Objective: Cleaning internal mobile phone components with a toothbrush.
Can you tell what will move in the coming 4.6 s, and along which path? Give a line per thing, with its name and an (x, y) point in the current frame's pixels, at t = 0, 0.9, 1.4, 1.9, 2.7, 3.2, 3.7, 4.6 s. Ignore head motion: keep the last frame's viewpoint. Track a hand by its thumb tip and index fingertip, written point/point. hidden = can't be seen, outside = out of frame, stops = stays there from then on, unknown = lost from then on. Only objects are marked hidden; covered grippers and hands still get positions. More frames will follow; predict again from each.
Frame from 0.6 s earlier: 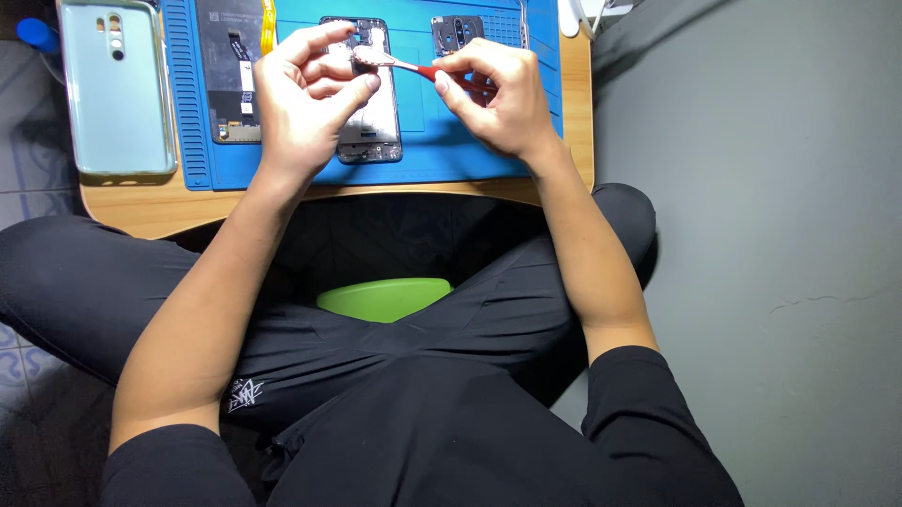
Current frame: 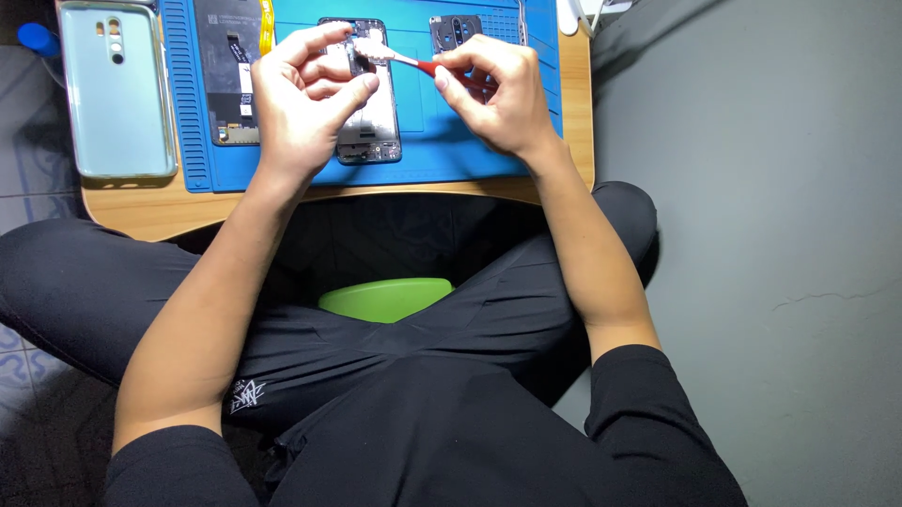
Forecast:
red and white toothbrush: (428, 68) (422, 81) stops
small black phone component: (359, 61) (360, 78) stops

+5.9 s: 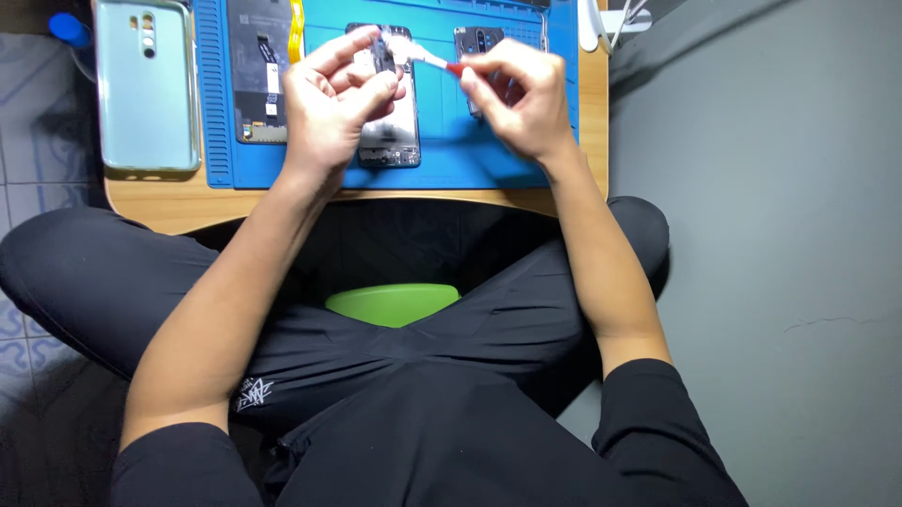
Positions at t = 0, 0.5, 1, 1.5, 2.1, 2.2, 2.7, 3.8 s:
red and white toothbrush: (457, 68) (480, 15) (579, 9) (566, 6) (567, 23) stops
small black phone component: (383, 58) (395, 55) (410, 57) (422, 81) (429, 91) (453, 66) (482, 63) hidden
left hand: (402, 75)/(378, 33) (407, 83)/(388, 53) (410, 71)/(413, 72) (417, 94)/(415, 93) (420, 102)/(422, 90) (406, 88)/(410, 85) (357, 38)/(370, 100) (385, 107)/(376, 83)
right hand: (463, 74)/(459, 66) (489, 32)/(484, 26) (578, 30)/(579, 34) (567, 11)/(565, 5) (442, 88)/(440, 83) (460, 66)/(460, 66) (490, 65)/(490, 60) (470, 107)/(471, 77)

